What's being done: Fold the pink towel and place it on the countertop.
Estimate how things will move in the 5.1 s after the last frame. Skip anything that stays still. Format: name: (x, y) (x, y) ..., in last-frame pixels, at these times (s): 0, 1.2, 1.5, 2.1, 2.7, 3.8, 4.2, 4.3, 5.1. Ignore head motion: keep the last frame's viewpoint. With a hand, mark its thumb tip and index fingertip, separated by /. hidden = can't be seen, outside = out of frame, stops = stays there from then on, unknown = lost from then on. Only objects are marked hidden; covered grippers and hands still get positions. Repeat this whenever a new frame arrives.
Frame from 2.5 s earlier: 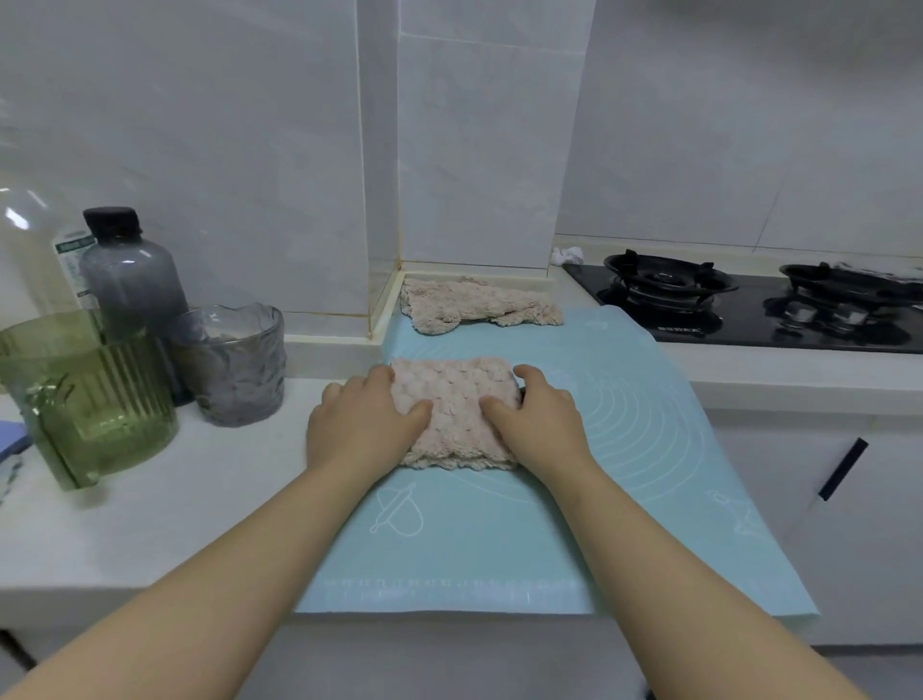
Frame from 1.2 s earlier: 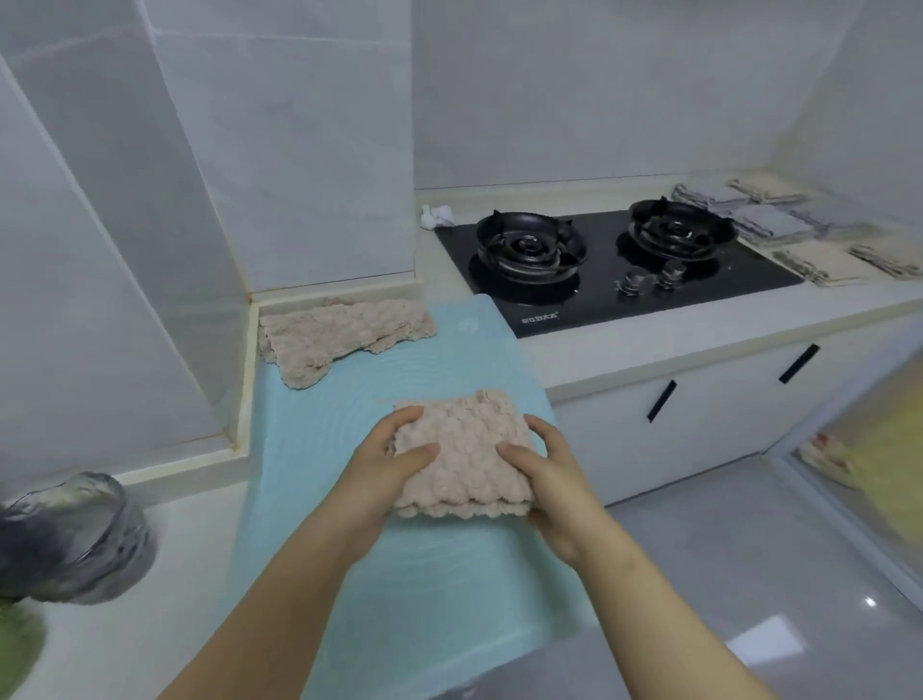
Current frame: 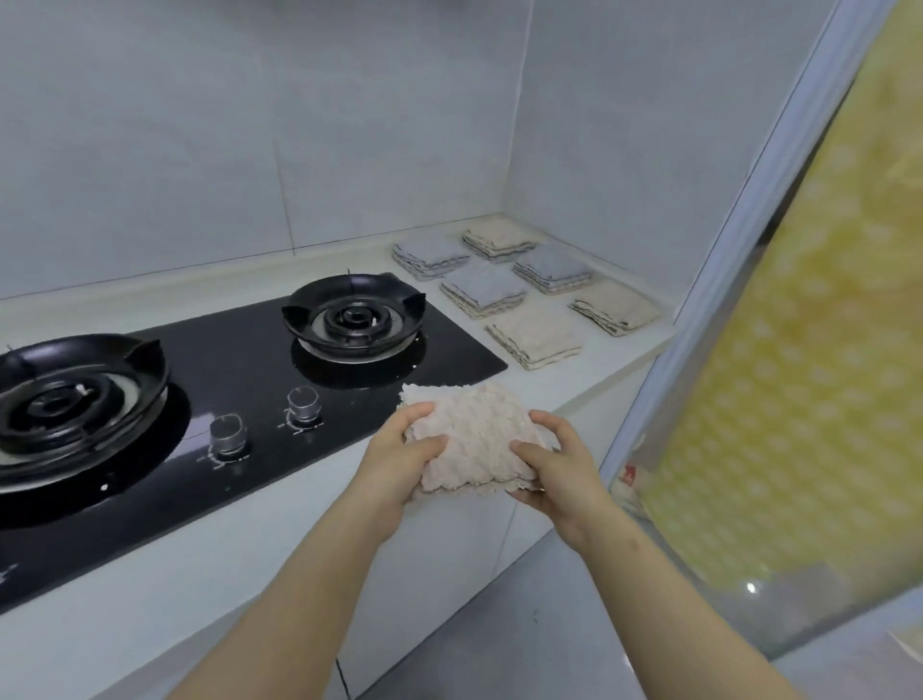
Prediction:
pink waffle-textured towel: (473, 436) (630, 283) (629, 290) (627, 289) (615, 290) hidden hidden hidden hidden
left hand: (445, 432)/(440, 397) (611, 292)/(613, 277) (612, 304)/(618, 286) (637, 296)/(615, 284) (627, 307)/(605, 290) (456, 420)/(431, 409) outside outside outside
right hand: (508, 441)/(518, 412) (655, 283)/(648, 266) (655, 288)/(643, 275) (638, 298)/(625, 284) (626, 307)/(615, 289) (470, 406)/(445, 408) outside outside outside

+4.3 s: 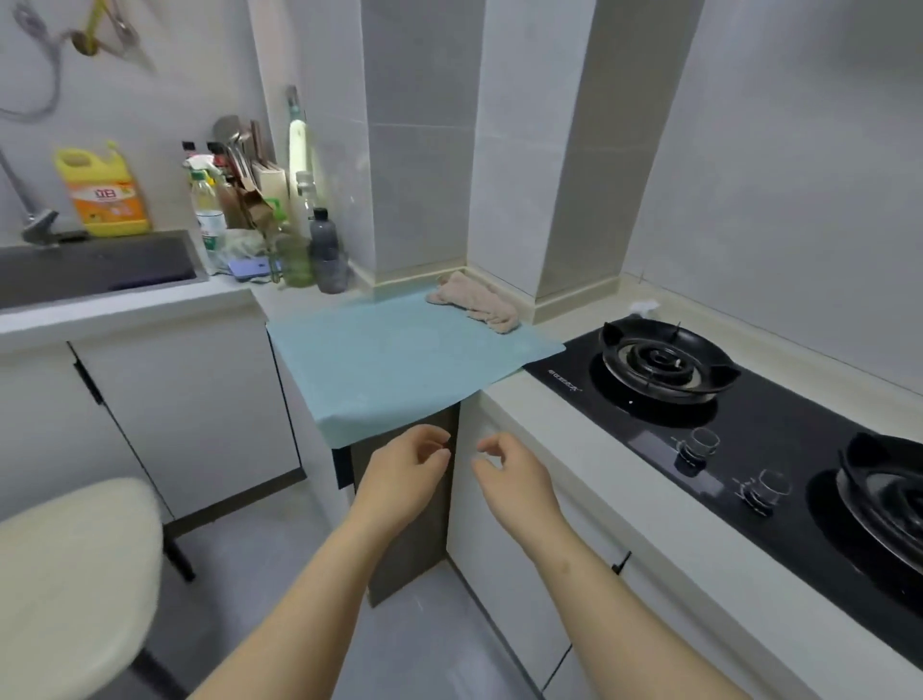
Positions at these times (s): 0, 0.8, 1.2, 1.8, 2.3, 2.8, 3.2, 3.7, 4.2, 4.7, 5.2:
pink fluffy towel: (477, 300) (477, 300) (477, 300) (474, 308) (454, 305) (377, 315) (376, 327) (417, 357) (424, 358) (430, 345) (426, 350)
left hand: (444, 444)/(453, 429) (410, 309)/(415, 308) (416, 302)/(423, 300) (426, 296)/(427, 304) (403, 301)/(405, 307) (320, 319)/(314, 322) (329, 308)/(325, 312) (392, 308)/(403, 292) (398, 299)/(414, 286) (404, 278)/(416, 263) (397, 298)/(411, 297)
right hand: (476, 453)/(470, 438) (446, 320)/(443, 315) (453, 315)/(453, 310) (440, 319)/(452, 315) (418, 320)/(431, 310) (335, 340)/(349, 336) (346, 332)/(359, 331) (421, 331)/(440, 338) (429, 317)/(445, 309) (443, 312)/(447, 308) (442, 330)/(460, 326)

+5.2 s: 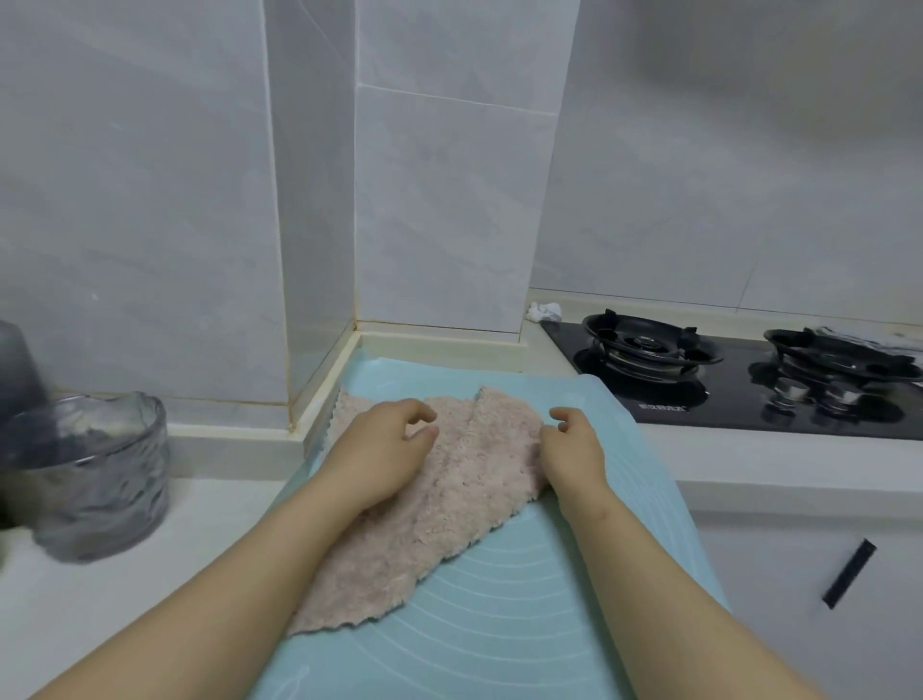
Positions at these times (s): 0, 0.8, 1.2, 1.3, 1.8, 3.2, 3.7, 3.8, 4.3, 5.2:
pink fluffy towel: (430, 491) (422, 477) (429, 486) (427, 486) (446, 492) (467, 556) (471, 543) (473, 550) (474, 607) (461, 517)
left hand: (437, 415)/(440, 401) (453, 426)/(463, 444) (461, 436)/(475, 450) (464, 437)/(479, 449) (465, 454)/(476, 461) (328, 650)/(328, 649) (262, 622)/(318, 594) (289, 612)/(317, 598) (290, 685)/(274, 674) (322, 448)/(330, 452)
right hand: (550, 426)/(550, 405) (516, 423)/(510, 411) (500, 419)/(504, 411) (502, 414)/(496, 413) (558, 442)/(565, 432) (638, 624)/(624, 642) (682, 620)/(662, 615) (674, 606)/(672, 635) (726, 653)/(785, 699) (588, 460)/(583, 476)

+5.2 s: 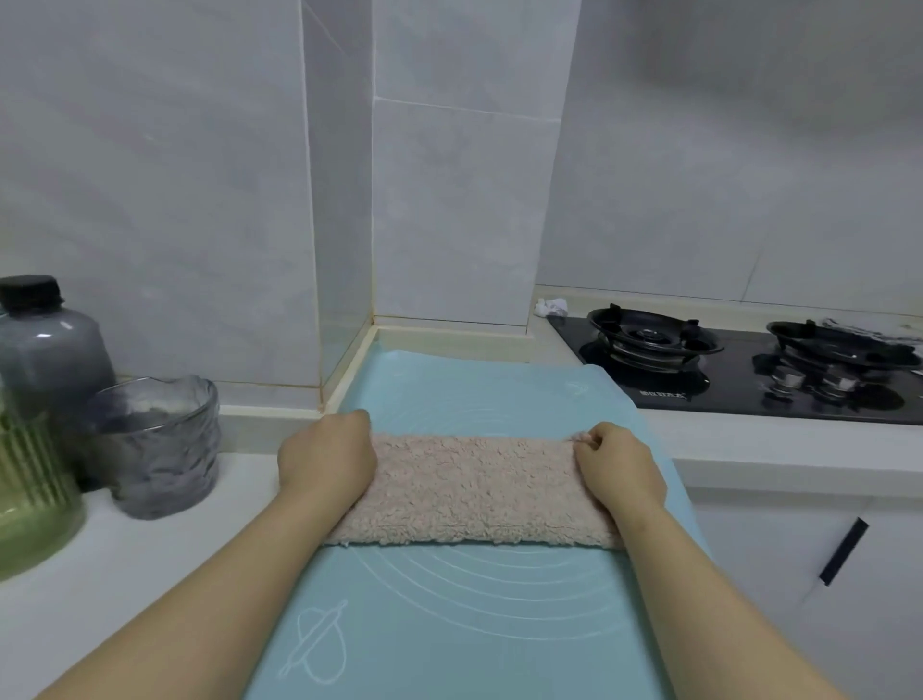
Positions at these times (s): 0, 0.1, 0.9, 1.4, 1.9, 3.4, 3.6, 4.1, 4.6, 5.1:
pink fluffy towel: (473, 489) (472, 490) (484, 480) (499, 466) (508, 472) (444, 449) (428, 459) (435, 466) stops
left hand: (350, 425)/(356, 430) (353, 434)/(364, 425) (376, 409)/(379, 411) (387, 406)/(385, 408) (501, 474)/(494, 434) (419, 428)/(428, 400) (386, 444)/(397, 420) (421, 431)/(413, 405) (418, 438)/(415, 415) (407, 442)/(369, 403)
right hand: (587, 437)/(582, 451) (583, 439)/(578, 452) (592, 419)/(595, 430) (616, 411)/(598, 412) (598, 456)/(615, 424) (499, 389)/(487, 383) (469, 414)/(464, 411) (446, 439)/(442, 414) (447, 447)/(444, 422) (466, 438)/(493, 450)

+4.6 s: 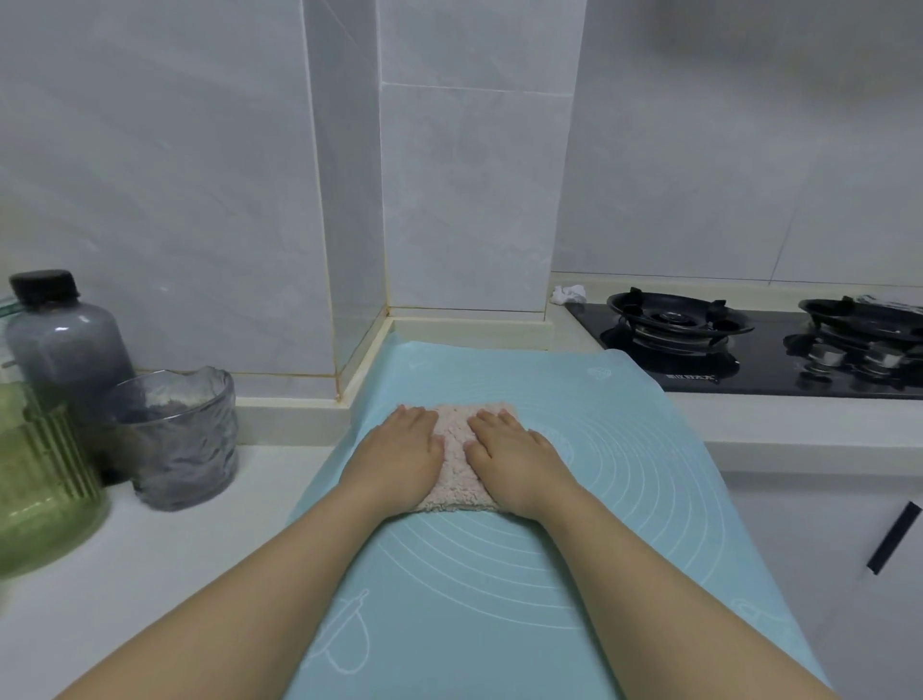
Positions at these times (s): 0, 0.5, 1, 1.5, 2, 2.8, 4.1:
pink fluffy towel: (454, 459) (449, 482) (464, 524) (655, 513) outside outside outside
left hand: (439, 427)/(435, 404) (428, 431)/(388, 393) (437, 414)/(396, 378) (707, 407)/(703, 379) outside outside outside
right hand: (468, 435)/(465, 410) (488, 425)/(516, 438) (499, 426)/(522, 438) (788, 407)/(791, 419) outside outside outside

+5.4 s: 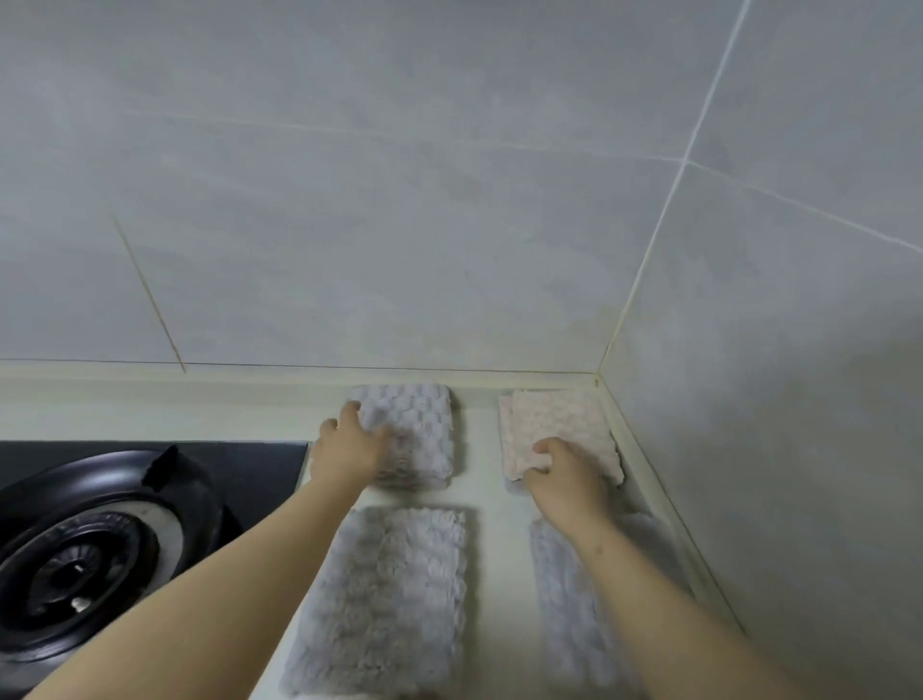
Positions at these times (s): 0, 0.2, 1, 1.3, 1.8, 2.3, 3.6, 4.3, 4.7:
pink fluffy towel: hidden hidden hidden outside outside outside outside outside (445, 666)
folded gray towel stack: (404, 433) (404, 433) (459, 432) stops
gray-topped folded towel stack: (385, 599) (385, 599) (385, 599) (385, 599) (447, 585) (482, 593) (469, 580) stops
gray-topped folded towel stack: (591, 606) (591, 606) (591, 606) (591, 606) (600, 592) (617, 589) (616, 578) stops
left hand: (386, 421)/(354, 399) (391, 426)/(348, 410) (424, 437)/(399, 404) (352, 523)/(325, 491) (423, 597)/(393, 533) (478, 612)/(406, 535) outside outside outside/(544, 665)
right hand: (533, 467)/(532, 444) (534, 456)/(534, 434) (533, 473)/(533, 453) (526, 531)/(522, 498) (610, 581)/(598, 546) (630, 620)/(617, 583) outside outside outside/(606, 674)

